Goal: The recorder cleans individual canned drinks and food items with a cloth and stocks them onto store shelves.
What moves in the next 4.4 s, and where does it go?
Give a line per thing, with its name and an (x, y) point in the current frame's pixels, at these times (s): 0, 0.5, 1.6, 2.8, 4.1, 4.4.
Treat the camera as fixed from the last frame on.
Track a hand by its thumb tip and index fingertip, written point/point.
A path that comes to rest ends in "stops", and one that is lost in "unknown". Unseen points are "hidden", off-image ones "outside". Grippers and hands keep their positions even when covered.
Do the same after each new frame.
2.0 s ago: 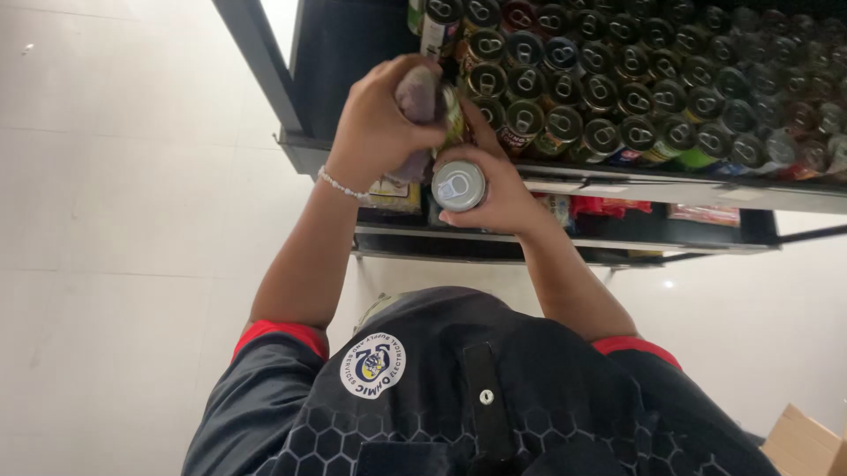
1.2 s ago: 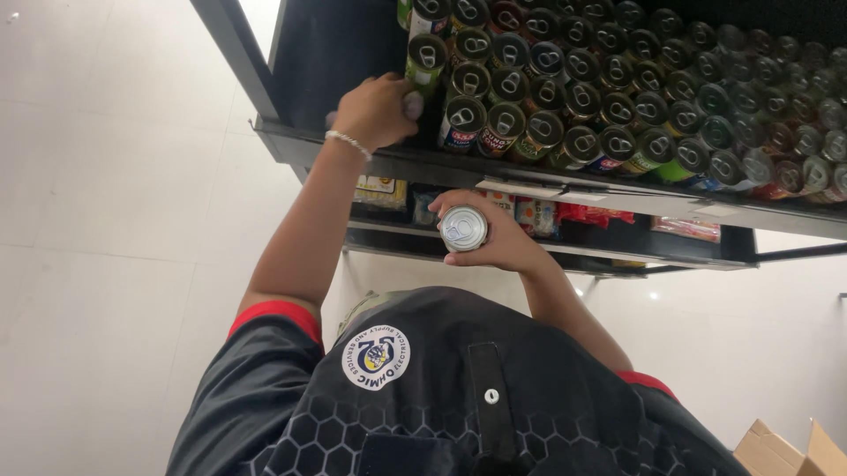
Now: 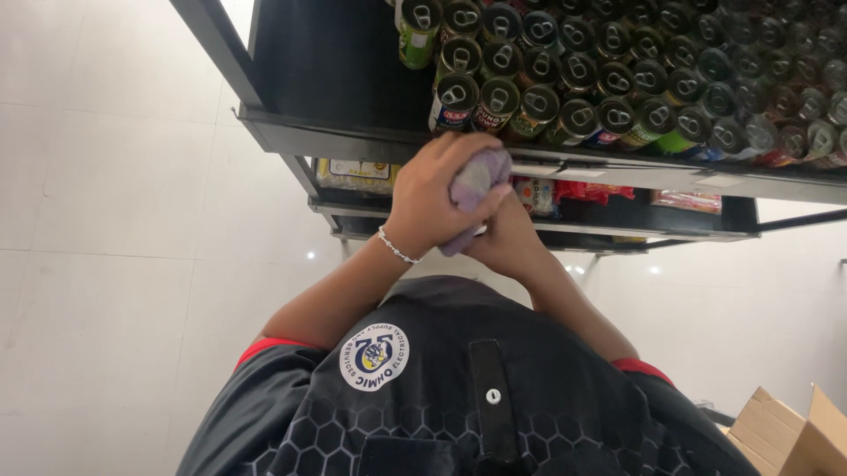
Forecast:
purple cleaning cloth: (476, 185) (449, 166) (337, 104) (721, 362) outside outside
orange-label can with silver lid: hidden (449, 247) (417, 57) hidden hidden hidden
left hand: (506, 193)/(493, 145) (434, 171)/(458, 152) (354, 111)/(329, 79) (726, 379)/(732, 347) outside outside
right hand: (447, 244)/(459, 187) (416, 265)/(433, 213) (415, 77)/(429, 16) outside outside (828, 474)/outside

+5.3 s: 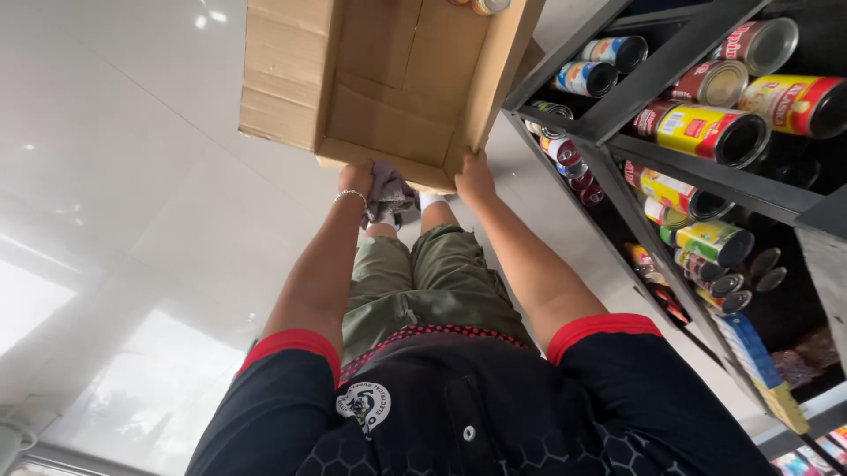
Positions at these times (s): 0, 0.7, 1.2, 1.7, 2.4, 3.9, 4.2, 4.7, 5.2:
purple cleaning cloth: (386, 194) (369, 206) (354, 201) (326, 206) (316, 203) (416, 197) (408, 251) outside outside
open cardboard box: (397, 73) (411, 87) (407, 86) (402, 99) (405, 116) (386, 128) stops
red can with red rim: hidden (504, 40) (504, 40) (504, 40) (504, 40) (439, 130) (404, 280) outside outside
green and orange can: hidden hidden hidden hidden hidden (483, 148) (519, 189) outside outside
left hand: (374, 162)/(368, 163) (359, 175)/(354, 170) (346, 170)/(339, 164) (314, 174)/(308, 167) (308, 172)/(291, 166) (424, 172)/(409, 136) (383, 219)/(353, 184) outside outside
right hand: (463, 173)/(467, 145) (444, 210)/(448, 180) (503, 104)/(496, 94) (475, 148)/(474, 149) (460, 190)/(462, 180) (489, 167)/(489, 134) (541, 192)/(490, 136) outside outside

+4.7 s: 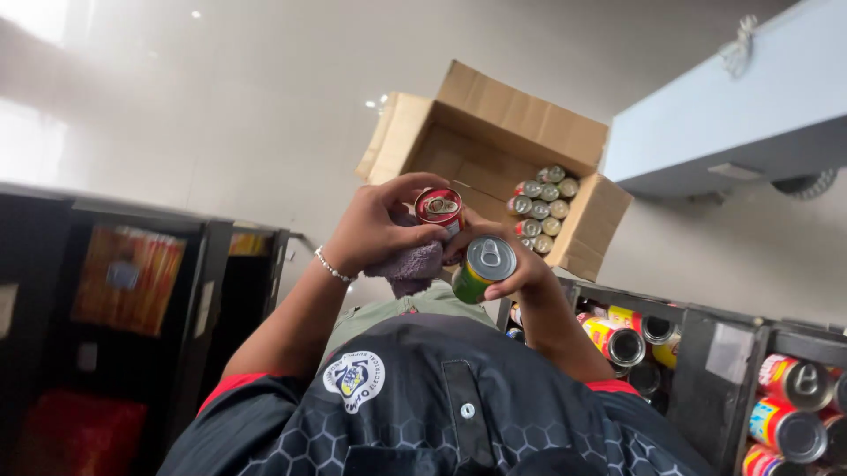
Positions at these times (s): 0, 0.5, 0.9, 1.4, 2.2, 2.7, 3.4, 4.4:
purple cleaning cloth: (410, 260) outside outside outside outside outside outside outside
red can with red rim: (438, 212) outside outside outside outside outside outside outside
green and orange can: (483, 267) outside outside outside outside outside outside outside
left hand: (442, 235)/(446, 186) outside outside outside outside outside outside outside
right hand: (491, 301)/(452, 261) outside outside outside outside outside outside outside

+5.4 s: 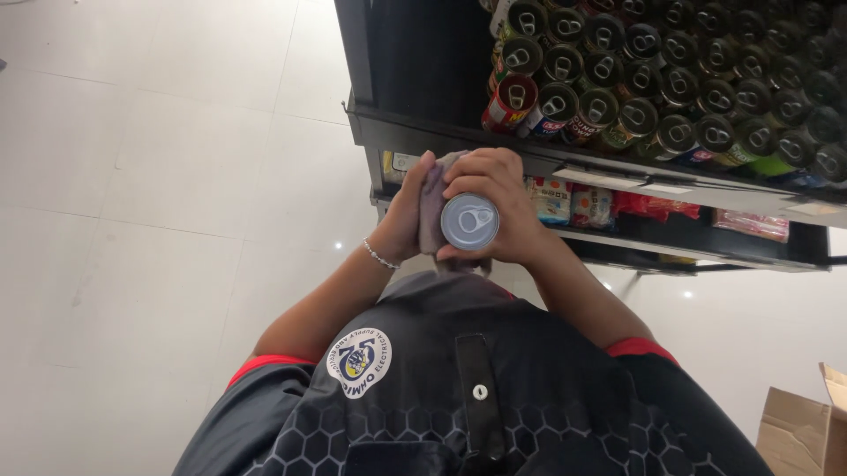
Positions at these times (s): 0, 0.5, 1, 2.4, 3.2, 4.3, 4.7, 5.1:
purple cleaning cloth: (437, 209) (404, 201) (408, 199) outside outside outside outside outside
green and orange can: (470, 222) (472, 93) (472, 64) hidden hidden hidden hidden hidden
left hand: (426, 155)/(469, 173) (371, 139)/(426, 158) (385, 142)/(426, 164) outside outside outside outside outside
right hand: (437, 258)/(453, 190) (432, 122)/(473, 63) (463, 96)/(482, 42) outside outside outside outside outside

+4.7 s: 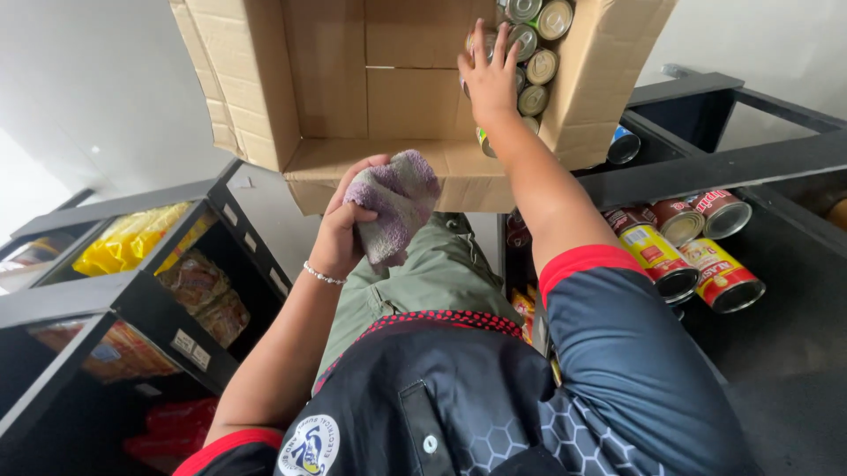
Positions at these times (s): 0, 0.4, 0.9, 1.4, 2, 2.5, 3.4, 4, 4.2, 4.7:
purple cleaning cloth: (393, 204) (390, 204) (322, 247) outside outside outside outside outside outside outside
red can with gold lid: hidden hidden (379, 175) outside outside outside outside outside outside outside
yellow 555 can: hidden hidden (383, 205) outside outside outside outside outside outside outside
left hand: (368, 221)/(384, 160) (368, 219)/(381, 157) (291, 249)/(297, 203) outside/(210, 456) outside outside outside outside outside outside
right hand: (480, 84)/(465, 51) (474, 100)/(465, 65) (397, 226)/(385, 186) outside outside outside outside outside outside outside

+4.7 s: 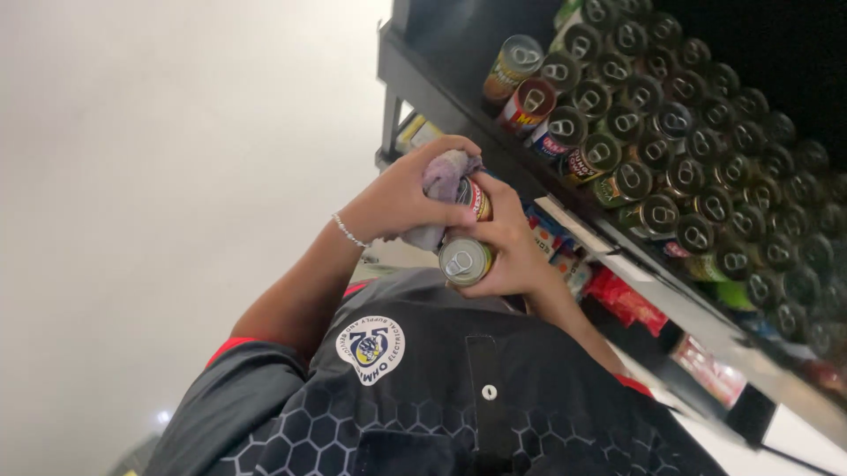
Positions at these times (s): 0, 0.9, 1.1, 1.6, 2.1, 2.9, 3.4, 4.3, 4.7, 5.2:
purple cleaning cloth: (438, 192) (496, 65) (500, 65) (528, 36) (514, 178) (466, 118) (470, 130) (511, 47) (525, 36) (486, 67)
green and orange can: (512, 69) (512, 69) (512, 69) outside outside outside outside outside hidden hidden
red can with gold lid: (472, 200) hidden hidden hidden (534, 16) (534, 16) (534, 16) (534, 16) outside hidden
yellow 555 can: (466, 260) (477, 186) (482, 195) (499, 187) (494, 186) (485, 184) (490, 149) (523, 44) (535, 23) outside
left hand: (469, 201)/(473, 153) (484, 97)/(524, 40) (489, 99)/(531, 37) (515, 53)/(561, 1) (505, 237)/(542, 177) (476, 140)/(493, 100) (481, 183)/(514, 105) (506, 80)/(526, 23) (519, 51)/outside (500, 83)/(516, 35)
right hand: (454, 280)/(448, 228) (446, 204)/(472, 166) (451, 214)/(477, 174) (476, 202)/(496, 165) (459, 207)/(487, 162) (441, 200)/(489, 153) (451, 179)/(505, 127) (461, 178)/(471, 145) (460, 177)/(467, 147) (458, 188)/(466, 159)

